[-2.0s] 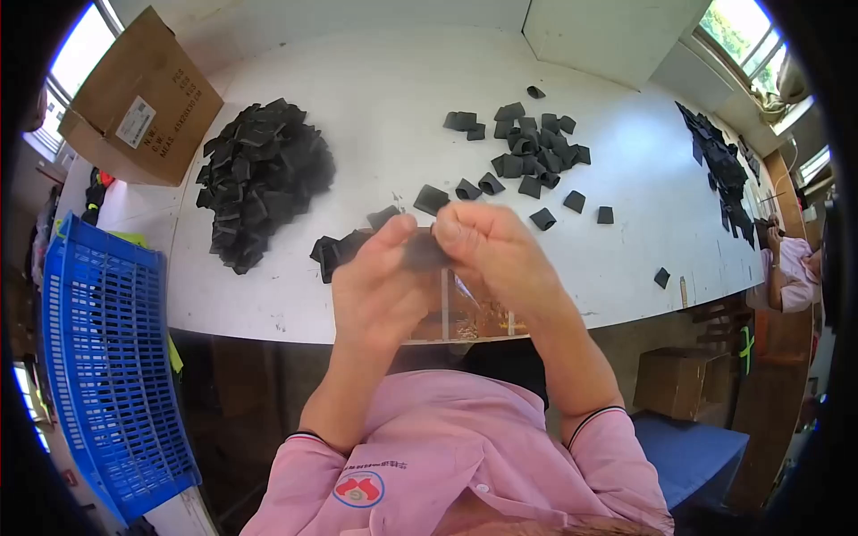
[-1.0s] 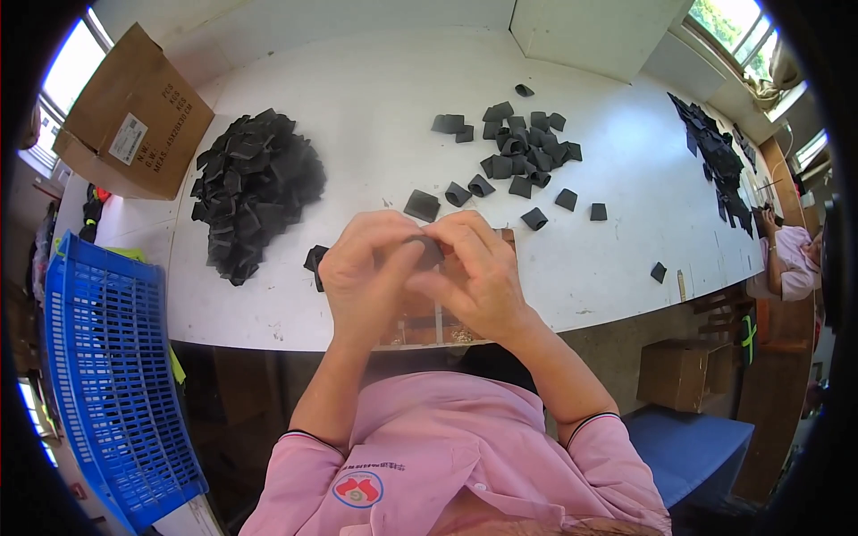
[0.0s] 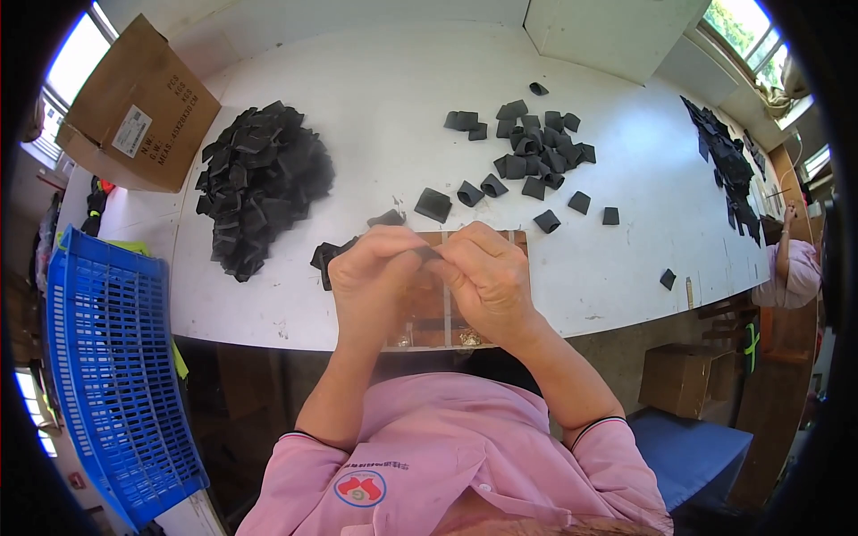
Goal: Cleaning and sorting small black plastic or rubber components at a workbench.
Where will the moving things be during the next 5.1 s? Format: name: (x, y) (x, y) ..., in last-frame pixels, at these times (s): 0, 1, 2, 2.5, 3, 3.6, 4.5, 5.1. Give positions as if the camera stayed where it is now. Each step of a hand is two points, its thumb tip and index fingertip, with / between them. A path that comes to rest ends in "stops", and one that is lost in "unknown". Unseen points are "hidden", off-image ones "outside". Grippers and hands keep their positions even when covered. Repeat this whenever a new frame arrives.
small black rubber sleeve: (425, 253) (444, 282) hidden hidden hidden hidden hidden hidden
small black rubber sleeve: hidden hidden hidden (447, 314) (452, 317) (443, 307) (431, 260) (413, 263)
left hand: (418, 257)/(420, 250) (436, 306)/(432, 302) (369, 220)/(371, 217) (416, 312)/(412, 306) (434, 320)/(432, 322) (429, 312)/(425, 300) (423, 247)/(416, 208) (378, 263)/(386, 257)
right hand: (430, 264)/(439, 259) (454, 311)/(461, 296) (469, 303)/(464, 305) (451, 294)/(441, 292) (442, 314)/(452, 286) (451, 300)/(454, 297) (452, 243)/(462, 227) (437, 267)/(442, 255)

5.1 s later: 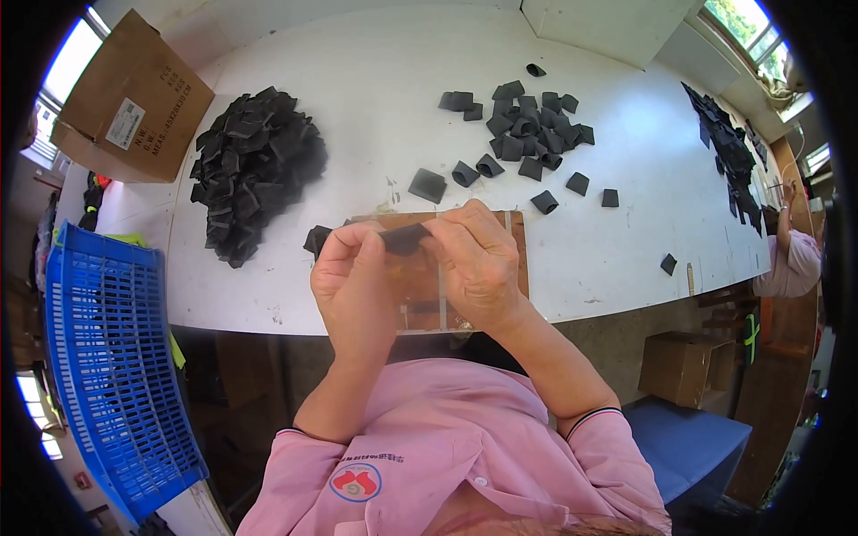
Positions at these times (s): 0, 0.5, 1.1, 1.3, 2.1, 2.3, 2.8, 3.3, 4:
small black rubber sleeve: (404, 239) (563, 113) hidden hidden hidden hidden hidden hidden hidden
small black rubber sleeve: hidden hidden hidden (407, 251) (422, 271) (421, 277) (425, 236) (400, 233) (399, 246)
left hand: (368, 238)/(376, 233) (393, 247)/(376, 232) (378, 238)/(369, 241) (389, 249)/(391, 247) (410, 274)/(407, 257) (396, 277)/(393, 264) (397, 233)/(404, 221) (383, 220)/(391, 216) (369, 240)/(380, 229)
right hand: (430, 243)/(434, 230) (494, 201)/(473, 212) (447, 280)/(443, 294) (434, 290)/(438, 289) (436, 269)/(432, 265) (434, 267)/(429, 279) (430, 213)/(433, 241) (409, 255)/(429, 222) (419, 250)/(435, 246)

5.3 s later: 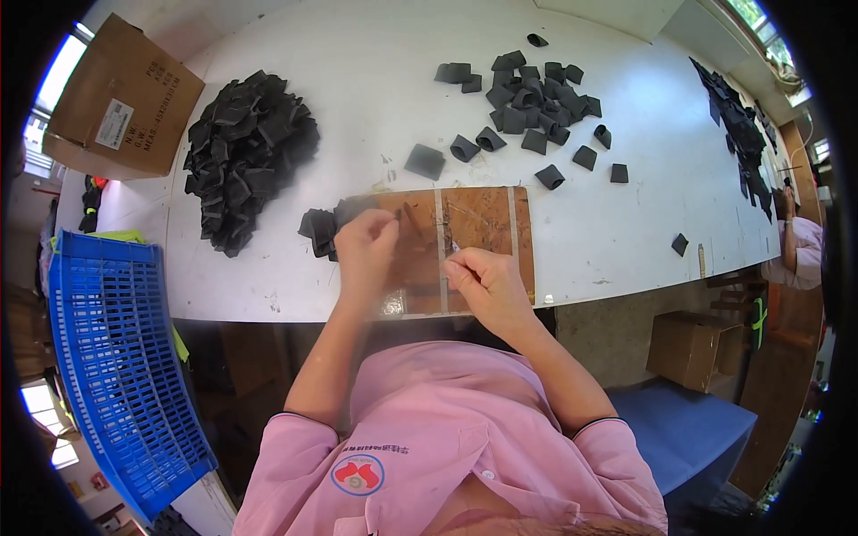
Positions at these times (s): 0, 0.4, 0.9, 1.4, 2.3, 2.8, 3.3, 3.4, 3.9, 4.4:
small black rubber sleeve: hidden (437, 284) (453, 298) (450, 303) (447, 300) (446, 305) (446, 306) (446, 295) (445, 267) (457, 259)
left hand: (391, 227)/(393, 225) (411, 280)/(415, 280) (435, 289)/(436, 289) (431, 298)/(433, 295) (430, 295)/(430, 292) (424, 295)/(427, 295) (429, 295)/(430, 294) (429, 290)/(428, 291) (439, 262)/(433, 261) (436, 259)/(438, 250)
right hand: (449, 264)/(451, 270) (435, 282)/(431, 270) (453, 284)/(455, 295) (445, 298)/(452, 299) (445, 288)/(445, 296) (442, 290)/(442, 299) (445, 296)/(448, 299) (449, 284)/(455, 278) (459, 266)/(455, 260) (475, 251)/(470, 257)

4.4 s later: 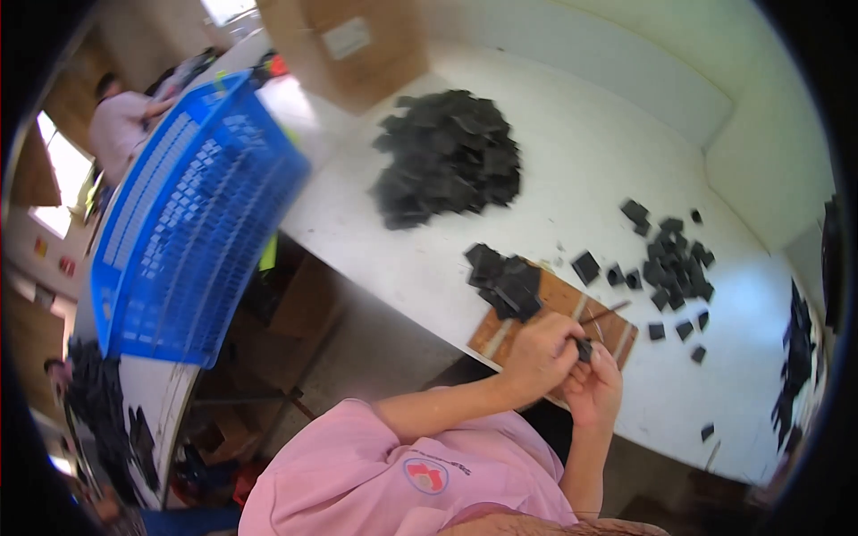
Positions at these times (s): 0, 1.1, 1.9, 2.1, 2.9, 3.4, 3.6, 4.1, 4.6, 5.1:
small black rubber sleeve: (583, 350) (594, 302) (617, 300) (594, 299) hidden hidden hidden hidden hidden hidden
small black rubber sleeve: hidden hidden hidden hidden hidden hidden (528, 280) (483, 303) (492, 314) (485, 309)
left hand: (570, 342)/(574, 336) (589, 279)/(593, 277) (604, 293)/(613, 286) (590, 288)/(596, 285) (499, 305)/(506, 296) (527, 297)/(521, 294) (520, 279)/(518, 279) (475, 284)/(471, 289) (475, 287)/(471, 277) (475, 277)/(474, 268)
right hand: (597, 351)/(591, 353) (581, 316)/(613, 293) (602, 311)/(610, 302) (593, 307)/(601, 300) (580, 344)/(565, 348) (525, 329)/(520, 342) (521, 309)/(525, 295) (485, 280)/(494, 264) (494, 310)/(490, 298) (482, 291)/(480, 301)

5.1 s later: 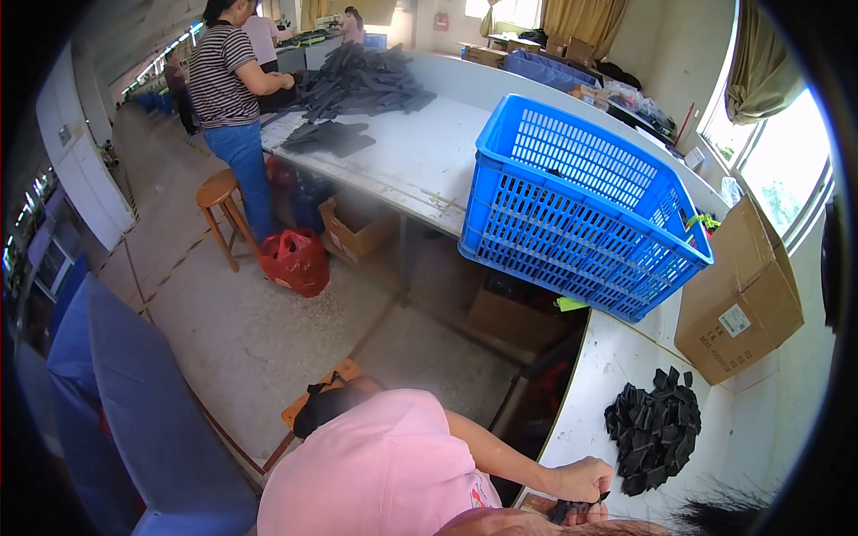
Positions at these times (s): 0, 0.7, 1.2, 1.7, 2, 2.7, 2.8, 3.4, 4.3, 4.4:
small black rubber sleeve: (574, 508) (568, 520) (570, 506) (543, 488) (541, 492) (548, 482) (546, 481) (536, 492) (529, 501) (529, 502)
left hand: (592, 495)/(598, 492) (576, 511)/(589, 509) (571, 498)/(576, 500) (571, 440)/(573, 437) stops
right hand: (594, 506)/(585, 505) (588, 518)/(580, 520) (581, 505)/(573, 508) (533, 494)/(532, 493) (536, 500)/(537, 496) (550, 486)/(544, 485) (549, 484)/(543, 483) (557, 492)/(550, 493) (555, 503)/(548, 507) (554, 504)/(547, 509)

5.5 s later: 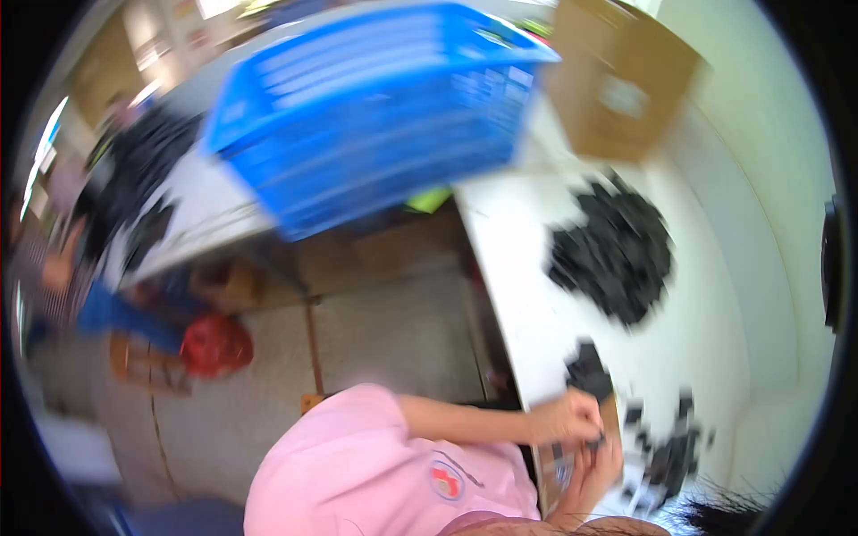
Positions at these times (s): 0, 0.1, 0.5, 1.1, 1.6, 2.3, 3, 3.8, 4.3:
small black rubber sleeve: (595, 441) (587, 446) (576, 464) (643, 436) (642, 449) (636, 443) (698, 461) hidden hidden
left hand: (594, 437)/(592, 434) (588, 438)/(590, 432) (585, 450)/(591, 447) (643, 417)/(648, 420) (649, 438)/(663, 424) (645, 430)/(642, 429) (608, 366)/(609, 362) (577, 359)/(584, 357) (595, 401)/(597, 401)
right hand: (606, 440)/(602, 445) (597, 443)/(592, 444) (589, 466)/(576, 473) (664, 439)/(642, 447) (654, 450)/(654, 449) (631, 448)/(641, 452) (692, 471)/(674, 470) (589, 420)/(565, 419) (602, 424)/(598, 412)

